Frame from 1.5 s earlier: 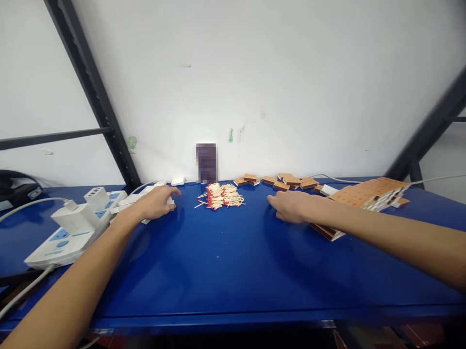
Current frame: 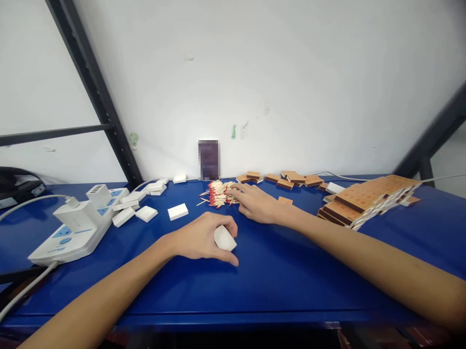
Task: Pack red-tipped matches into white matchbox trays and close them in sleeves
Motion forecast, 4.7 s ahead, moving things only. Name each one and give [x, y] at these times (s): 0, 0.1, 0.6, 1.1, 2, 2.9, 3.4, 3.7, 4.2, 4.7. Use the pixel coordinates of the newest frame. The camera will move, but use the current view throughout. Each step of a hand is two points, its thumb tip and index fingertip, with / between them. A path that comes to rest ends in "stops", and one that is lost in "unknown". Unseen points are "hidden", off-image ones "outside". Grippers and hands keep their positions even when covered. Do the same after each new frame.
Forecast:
left hand: [241, 262]/[234, 239] [240, 257]/[235, 237] [233, 251]/[247, 240] [225, 206]/[225, 185] [222, 207]/[231, 202] [215, 211]/[218, 210] [216, 216]/[217, 209] [217, 219]/[220, 215] [228, 214]/[220, 210] [219, 218]/[218, 220]
right hand: [243, 204]/[227, 194] [243, 203]/[227, 193] [245, 203]/[228, 191] [242, 205]/[224, 189] [242, 209]/[229, 200] [249, 214]/[242, 212] [244, 222]/[234, 214] stops

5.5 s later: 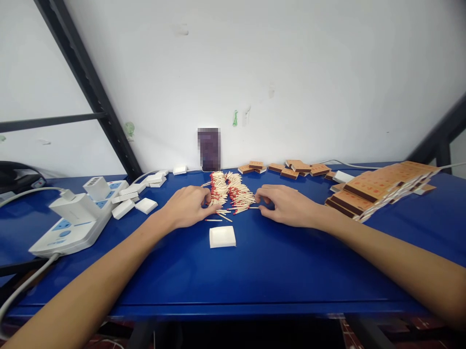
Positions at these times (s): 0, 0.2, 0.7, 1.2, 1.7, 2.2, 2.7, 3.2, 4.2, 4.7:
left hand: [220, 206]/[205, 206] [216, 204]/[206, 209] [213, 208]/[207, 214] [234, 195]/[228, 200] [236, 206]/[237, 205] [217, 207]/[211, 212] [208, 211]/[206, 214] [216, 197]/[222, 191] [199, 212]/[198, 213] [220, 212]/[214, 215]
right hand: [264, 207]/[262, 207] [263, 208]/[265, 212] [259, 203]/[260, 207] [238, 210]/[231, 204] [238, 211]/[235, 213] [232, 220]/[231, 224] [232, 220]/[231, 223] [231, 217]/[228, 220] [241, 211]/[239, 215] [252, 213]/[254, 218]

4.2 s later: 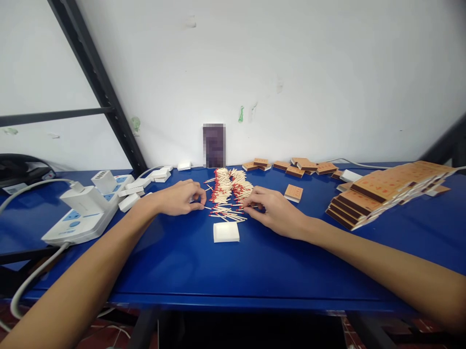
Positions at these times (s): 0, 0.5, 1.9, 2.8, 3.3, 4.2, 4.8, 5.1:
small bunch of red-tipped matches: [229, 214] [229, 214] [233, 219] [238, 223] [236, 222] [237, 223] stops
left hand: [203, 207]/[202, 208] [224, 208]/[218, 211] [218, 223]/[218, 226] [225, 220]/[226, 223] [221, 216]/[222, 218] [214, 214]/[214, 218] [224, 213]/[222, 216] [230, 213]/[228, 215]
right hand: [245, 207]/[242, 211] [256, 209]/[258, 214] [247, 219]/[246, 223] [247, 221]/[250, 225] [245, 222]/[249, 226] [248, 221]/[254, 226] [245, 222]/[248, 227] [249, 208]/[250, 213]

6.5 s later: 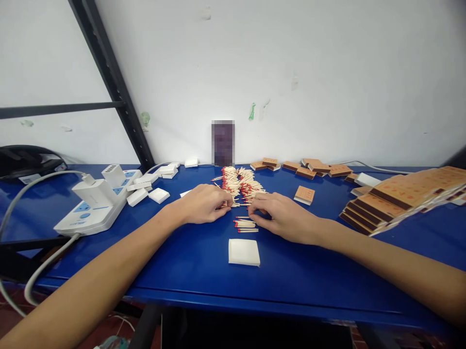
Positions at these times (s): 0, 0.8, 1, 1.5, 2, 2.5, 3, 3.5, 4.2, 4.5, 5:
white matchbox tray: [244, 252] [244, 252] [244, 252] [244, 252] [244, 252] [244, 252] [246, 247] [245, 239] stops
small bunch of red-tipped matches: [246, 225] [245, 223] [245, 223] [248, 221] [248, 218] [251, 218] [253, 221] [248, 240] stops
left hand: [225, 208]/[227, 211] [230, 205]/[228, 206] [231, 205]/[227, 206] [232, 206]/[226, 206] [232, 209]/[226, 211] [243, 240]/[239, 237] [241, 269]/[233, 240] [244, 259]/[234, 235] [244, 211]/[243, 216] [247, 211]/[243, 218] [252, 218]/[247, 219]
right hand: [252, 214]/[253, 220] [248, 224]/[254, 226] [251, 224]/[256, 228] [256, 223]/[258, 222] [258, 219]/[257, 219] [257, 219]/[260, 219] [258, 223]/[262, 224] [255, 244]/[262, 246] [265, 228]/[254, 227] [261, 225]/[258, 230] [268, 221]/[267, 225]

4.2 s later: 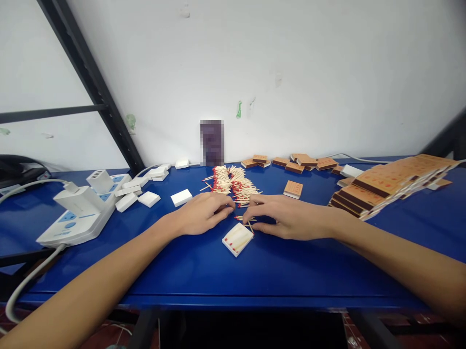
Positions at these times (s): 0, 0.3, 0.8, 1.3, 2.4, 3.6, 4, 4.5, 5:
small bunch of red-tipped matches: [237, 239] [237, 239] [237, 239] [237, 239] [237, 239] [231, 243] [235, 233] stops
left hand: [234, 210]/[234, 215] [237, 210]/[234, 217] [242, 217]/[238, 217] [243, 218]/[243, 219] [230, 217]/[226, 219] [228, 216]/[228, 219] [231, 206]/[225, 206] [238, 227]/[232, 224] [243, 247]/[246, 246]
right hand: [255, 226]/[245, 225] [251, 223]/[248, 228] [258, 218]/[258, 222] [253, 214]/[258, 219] [250, 221]/[254, 225] [243, 240]/[240, 239] [248, 246]/[246, 233] [248, 247]/[252, 224] [248, 246]/[250, 226]

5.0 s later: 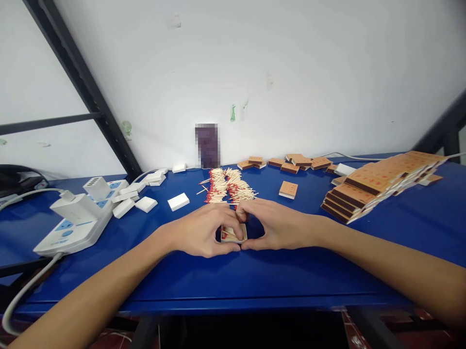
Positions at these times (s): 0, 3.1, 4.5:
a few red-tipped matches: hidden [243, 211] [232, 221]
right hand: [244, 248]/[246, 229] [252, 209]/[253, 212] [242, 217]/[240, 220]

